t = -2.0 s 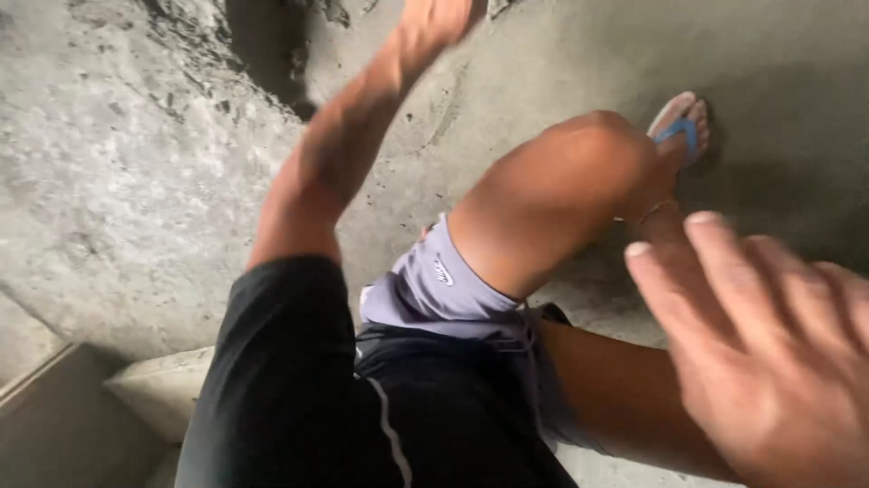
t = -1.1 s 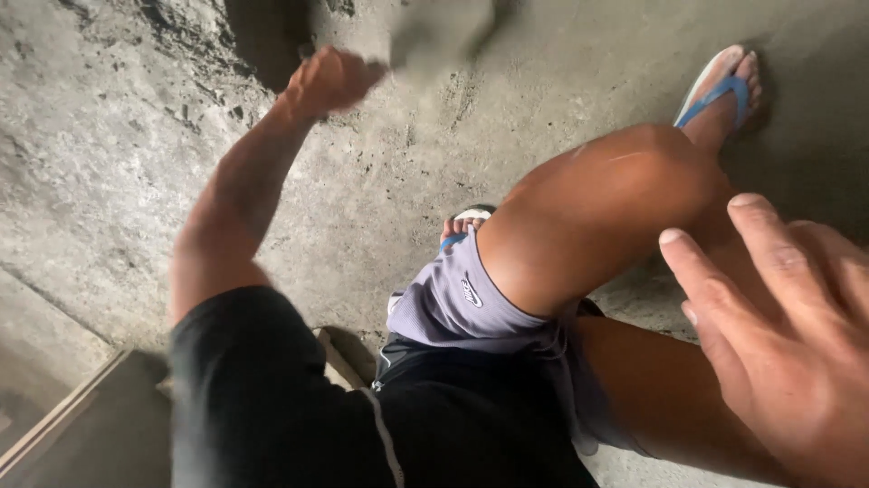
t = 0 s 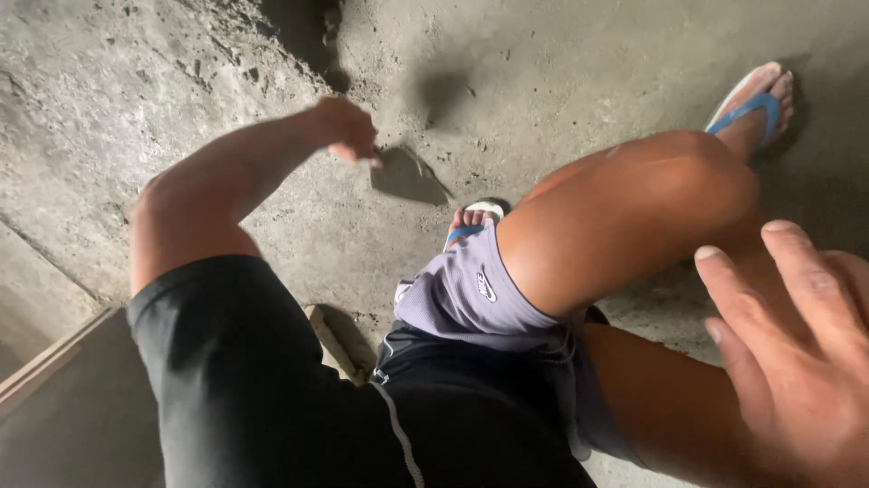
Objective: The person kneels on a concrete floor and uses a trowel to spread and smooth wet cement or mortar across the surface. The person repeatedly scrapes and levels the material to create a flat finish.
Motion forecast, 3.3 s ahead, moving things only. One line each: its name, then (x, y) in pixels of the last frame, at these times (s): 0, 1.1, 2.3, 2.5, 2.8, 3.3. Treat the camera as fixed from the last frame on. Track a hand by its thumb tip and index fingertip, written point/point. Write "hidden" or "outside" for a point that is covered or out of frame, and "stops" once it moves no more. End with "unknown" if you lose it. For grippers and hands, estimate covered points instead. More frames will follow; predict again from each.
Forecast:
pointed steel trowel with wooden handle: (402, 175) (489, 100) outside outside outside outside
left hand: (378, 154)/(347, 147) (434, 118)/(424, 120) outside outside outside (277, 88)/(273, 70)
right hand: (717, 311)/(707, 260) (708, 313)/(697, 255) (658, 327)/(627, 267) (661, 332)/(631, 265) (643, 329)/(607, 266) (597, 283)/(556, 217)

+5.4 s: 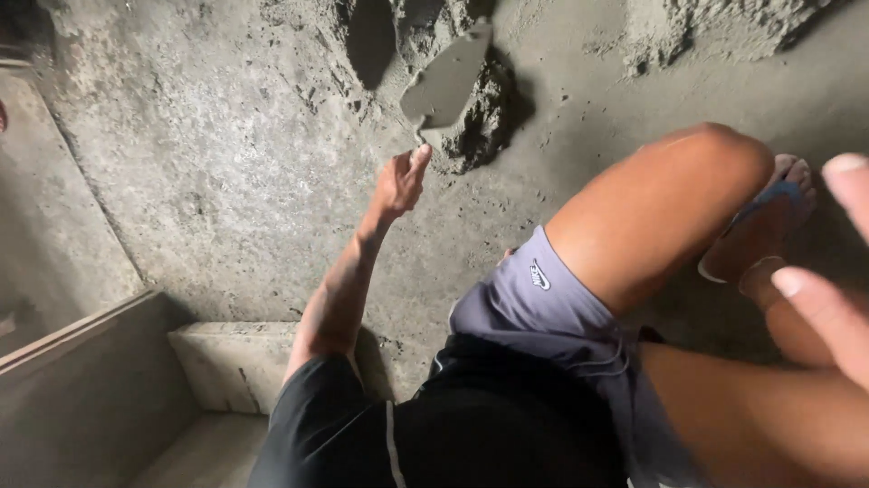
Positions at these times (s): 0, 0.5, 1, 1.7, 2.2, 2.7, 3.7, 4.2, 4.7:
pointed steel trowel with wooden handle: (437, 92) (352, 155) (412, 105) (432, 107) (419, 90) (409, 88) (411, 112) (422, 146) (476, 137)
left hand: (427, 154)/(418, 176) (372, 185)/(375, 211) (406, 146)/(423, 132) (401, 136)/(411, 136) (398, 130)/(408, 148) (405, 116)/(394, 138) (390, 147)/(387, 172) (418, 192)/(419, 194) (499, 169)/(496, 169)

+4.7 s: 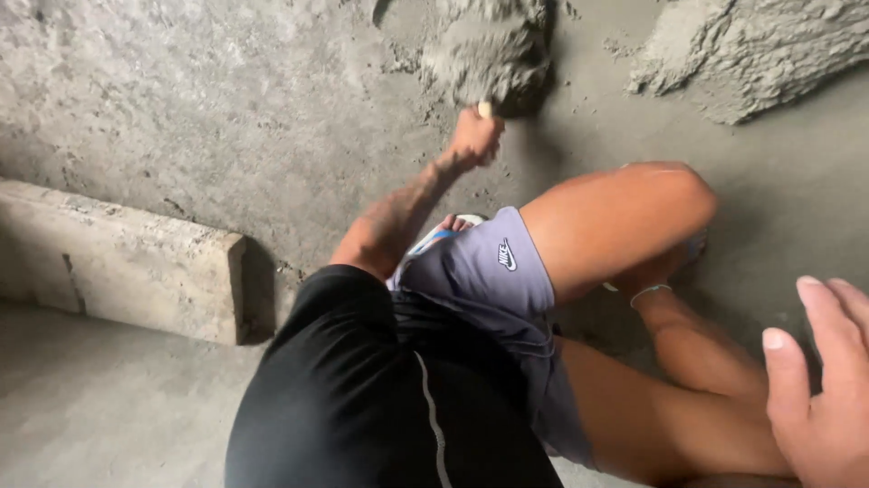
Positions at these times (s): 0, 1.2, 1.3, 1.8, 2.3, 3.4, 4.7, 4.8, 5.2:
pointed steel trowel with wooden handle: (486, 81) (358, 28) (413, 0) (461, 31) (488, 0) (496, 83) (527, 9) (523, 7) (468, 91)
left hand: (495, 127)/(493, 126) (356, 56)/(370, 75) (406, 45)/(412, 56) (442, 48)/(452, 51) (440, 21)/(450, 35) (463, 138)/(471, 140) (492, 64)/(489, 70) (481, 56)/(483, 47) (447, 153)/(439, 162)
right hand: (775, 333)/(804, 284) (740, 371)/(761, 329) (746, 376)/(768, 332) (716, 368)/(729, 327) (749, 368)/(733, 327) (719, 360)/(728, 326) (712, 380)/(742, 331) (718, 383)/(752, 328) (718, 375)/(753, 326)

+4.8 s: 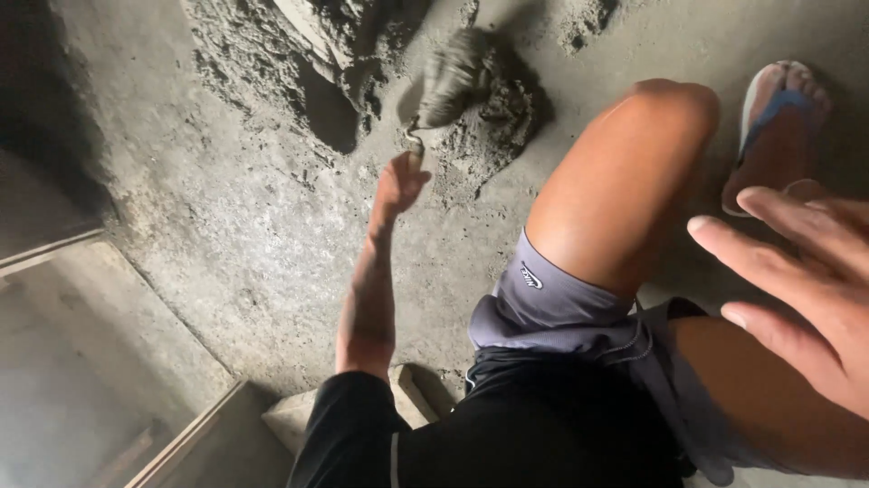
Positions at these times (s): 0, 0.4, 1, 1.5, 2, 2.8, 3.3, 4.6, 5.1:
pointed steel trowel with wooden handle: (418, 108) (433, 181) (470, 147) (439, 151) (513, 130) (406, 206) (424, 141) (417, 128) (450, 112)
left hand: (420, 157)/(415, 151) (447, 233)/(457, 238) (476, 195)/(470, 203) (461, 204)/(460, 199) (508, 181)/(505, 182) (435, 254)/(432, 255) (458, 200)/(451, 200) (408, 165)/(416, 161) (415, 139)/(417, 139)
right hand: (730, 304)/(702, 227) (708, 297)/(687, 228) (696, 290)/(679, 228) (683, 295)/(668, 235) (682, 300)/(677, 249) (679, 322)/(663, 247) (678, 315)/(667, 245) (697, 322)/(691, 247) (768, 288)/(695, 249)

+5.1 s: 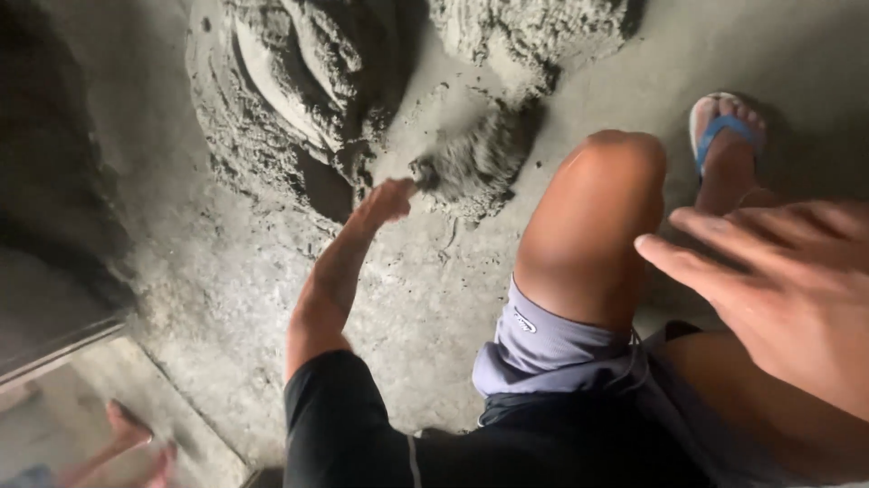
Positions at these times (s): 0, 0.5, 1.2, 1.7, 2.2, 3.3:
pointed steel trowel with wooden handle: (437, 169) (447, 198) (450, 200) (424, 214) (454, 189) (430, 159)
left hand: (409, 197)/(411, 196) (429, 234)/(433, 224) (447, 238)/(449, 246) (423, 261)/(418, 289) (475, 238)/(470, 248) (426, 201)/(418, 195)
right hand: (720, 265)/(648, 241) (715, 228)/(635, 215) (636, 266)/(592, 229) (629, 283)/(582, 243) (660, 275)/(583, 248) (688, 308)/(622, 267)

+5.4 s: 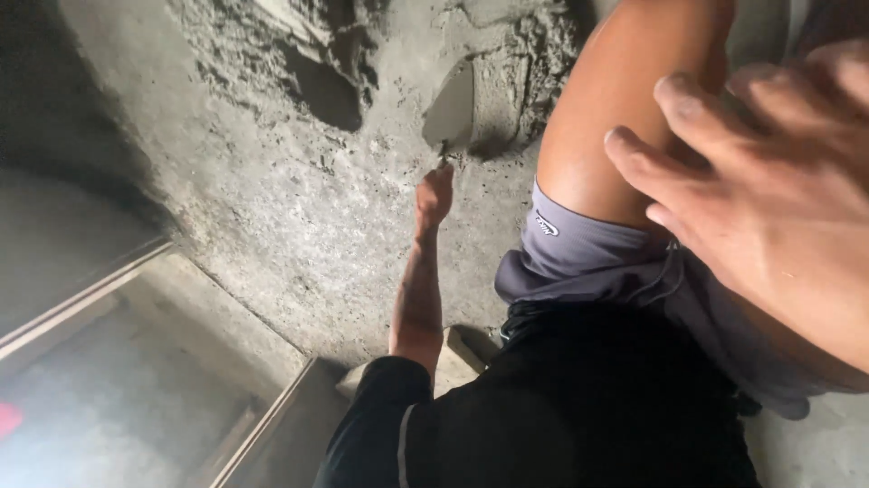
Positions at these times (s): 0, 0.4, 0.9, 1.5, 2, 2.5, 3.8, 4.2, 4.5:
pointed steel trowel with wooden handle: (449, 119) (456, 131) (457, 83) (469, 79) outside (433, 147) (418, 8) outside outside
left hand: (451, 172)/(451, 177) (479, 191)/(485, 193) (466, 153)/(461, 138) (479, 128)/(476, 133) outside (456, 180)/(462, 198) (433, 70)/(436, 62) (434, 47)/(456, 51) (425, 5)/(422, 17)
right hand: (660, 212)/(631, 140) (697, 224)/(672, 158) (686, 209)/(662, 149) (697, 245)/(672, 173) (731, 247)/(651, 185) (770, 196)/(710, 169) (755, 251)/(719, 198) (776, 241)/(759, 191) (786, 262)/(767, 202)

